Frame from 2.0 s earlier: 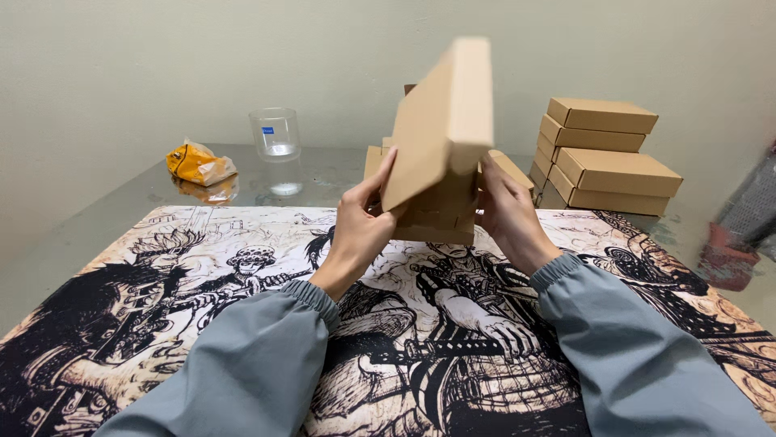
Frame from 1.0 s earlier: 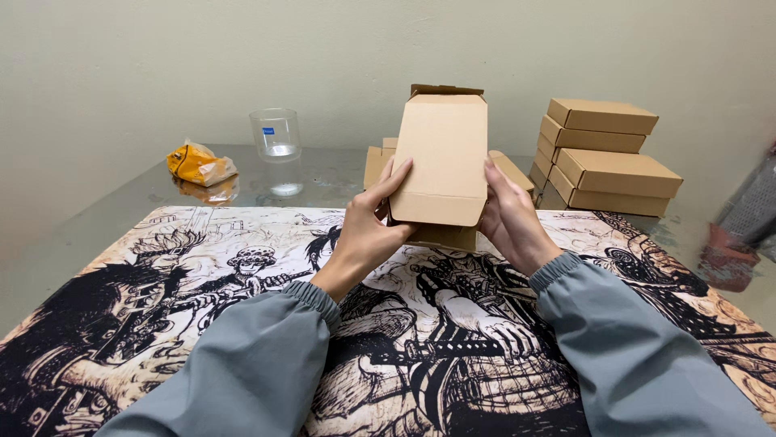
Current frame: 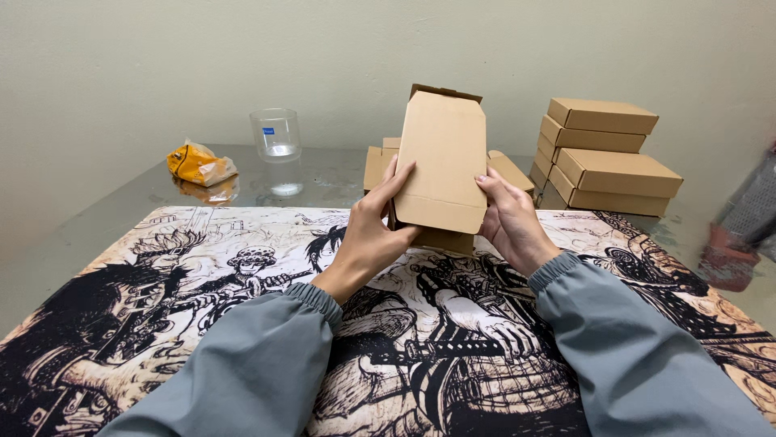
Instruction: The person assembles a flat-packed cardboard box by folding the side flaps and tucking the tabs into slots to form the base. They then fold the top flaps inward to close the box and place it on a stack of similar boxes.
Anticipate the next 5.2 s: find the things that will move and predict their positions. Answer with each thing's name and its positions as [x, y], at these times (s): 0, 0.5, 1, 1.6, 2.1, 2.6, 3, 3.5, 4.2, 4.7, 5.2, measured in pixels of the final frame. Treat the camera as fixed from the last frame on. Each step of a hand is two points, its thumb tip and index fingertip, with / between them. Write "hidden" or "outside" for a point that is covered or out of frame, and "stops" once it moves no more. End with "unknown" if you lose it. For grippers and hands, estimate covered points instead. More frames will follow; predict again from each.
brown cardboard mailer box: [441, 168] [436, 168] [422, 169] [394, 135] [395, 141] [376, 128] [361, 122] [368, 122] [380, 116] [390, 111] [427, 114]
left hand: [412, 230]/[412, 163] [417, 217]/[401, 159] [396, 179]/[399, 175] [353, 155]/[351, 169] [355, 156]/[364, 165] [341, 154]/[353, 159] [327, 152]/[339, 159] [336, 154]/[352, 161] [354, 155]/[362, 161] [380, 172]/[372, 166] [398, 184]/[389, 185]
right hand: [479, 177]/[474, 160] [481, 165]/[473, 158] [469, 171]/[467, 171] [493, 173]/[501, 159] [520, 156]/[520, 140] [507, 155]/[507, 123] [474, 179]/[476, 134] [496, 153]/[493, 133] [486, 166]/[488, 135] [481, 173]/[494, 135] [461, 186]/[486, 130]

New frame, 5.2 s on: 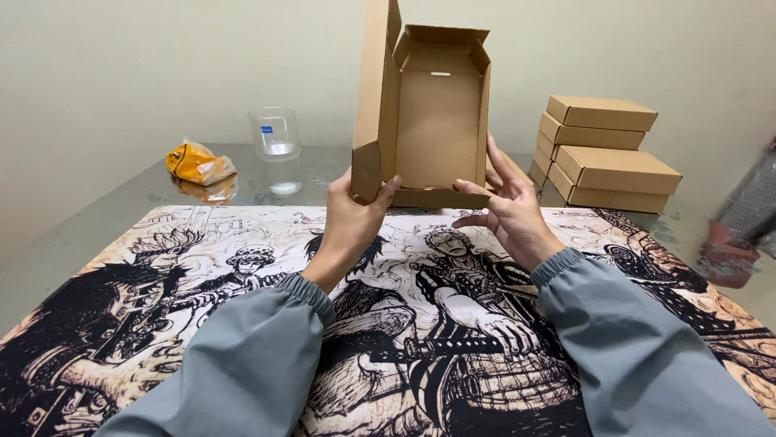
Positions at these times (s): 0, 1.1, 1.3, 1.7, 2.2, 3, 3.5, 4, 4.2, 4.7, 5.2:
brown cardboard mailer box: [424, 112] [476, 107] [476, 108] [449, 109] [444, 122] [444, 105] [461, 108] [466, 108] [469, 98] [485, 88] [482, 93]
left hand: [396, 182]/[387, 183] [423, 196]/[416, 160] [439, 197]/[419, 166] [422, 196]/[410, 191] [417, 191]/[383, 177] [435, 175]/[417, 170] [419, 185]/[394, 158] [425, 182]/[394, 161] [423, 177]/[394, 158] [423, 161]/[399, 135] [420, 163]/[394, 134]
right hand: [459, 184]/[485, 128] [482, 177]/[485, 155] [481, 182]/[487, 158] [468, 191]/[474, 161] [445, 201]/[452, 188] [439, 214]/[439, 196] [434, 221]/[437, 201] [439, 215]/[443, 201] [445, 207]/[449, 197] [446, 189]/[448, 186] [444, 193]/[448, 184]

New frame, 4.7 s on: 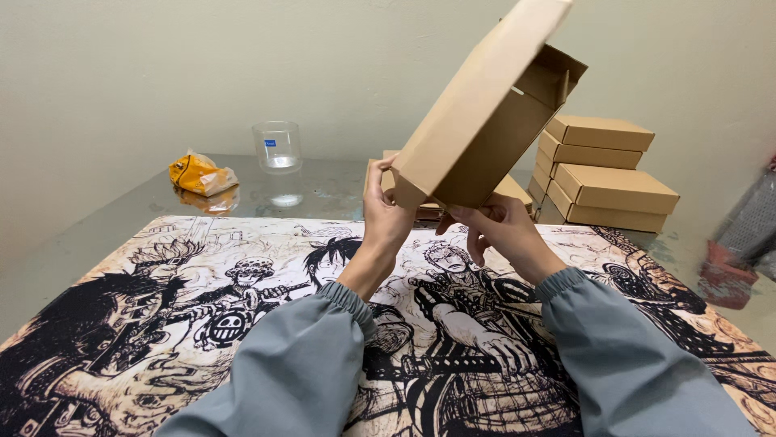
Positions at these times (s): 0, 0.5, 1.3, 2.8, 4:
brown cardboard mailer box: [485, 112] [482, 116] [487, 148] [472, 154] [480, 135]
left hand: [424, 180]/[401, 155] [421, 182]/[396, 153] [394, 175]/[390, 160] [367, 143]/[380, 163] [429, 193]/[419, 175]
right hand: [446, 209]/[448, 205] [444, 213]/[448, 204] [472, 216]/[468, 196] [512, 204]/[479, 182] [513, 175]/[481, 175]

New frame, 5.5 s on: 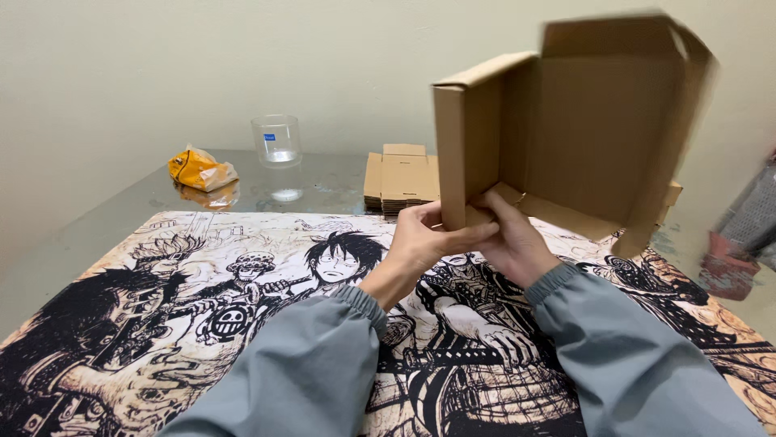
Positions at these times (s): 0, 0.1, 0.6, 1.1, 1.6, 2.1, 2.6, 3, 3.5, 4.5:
brown cardboard mailer box: [552, 134] [563, 144] [514, 124] [446, 125] [441, 133] [494, 124] [445, 140] [473, 166] [448, 133] [437, 177]
left hand: [489, 235]/[475, 207] [488, 241]/[473, 216] [477, 230]/[462, 234] [474, 210]/[463, 205] [480, 217]/[467, 213] [484, 227]/[473, 228] [484, 210]/[457, 198] [406, 192]/[383, 158] [394, 172]/[370, 165] [373, 160]/[369, 185]
right hand: [469, 196]/[470, 194] [463, 201]/[466, 198] [467, 199]/[468, 201] [485, 178]/[469, 185] [492, 188]/[474, 187] [478, 188]/[475, 192] [506, 178]/[493, 172] [517, 173]/[501, 188] [526, 159]/[504, 158] [483, 183]/[495, 180]

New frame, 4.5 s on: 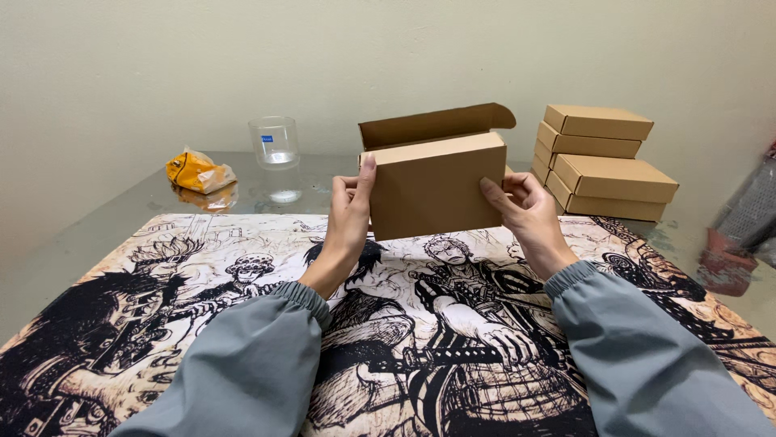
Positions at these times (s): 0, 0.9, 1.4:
brown cardboard mailer box: [434, 176] [432, 202] [427, 205]
left hand: [370, 160]/[366, 185] [374, 163]/[346, 160] [363, 169]/[354, 168]
right hand: [481, 182]/[493, 179] [483, 185]/[493, 163] [473, 187]/[484, 155]

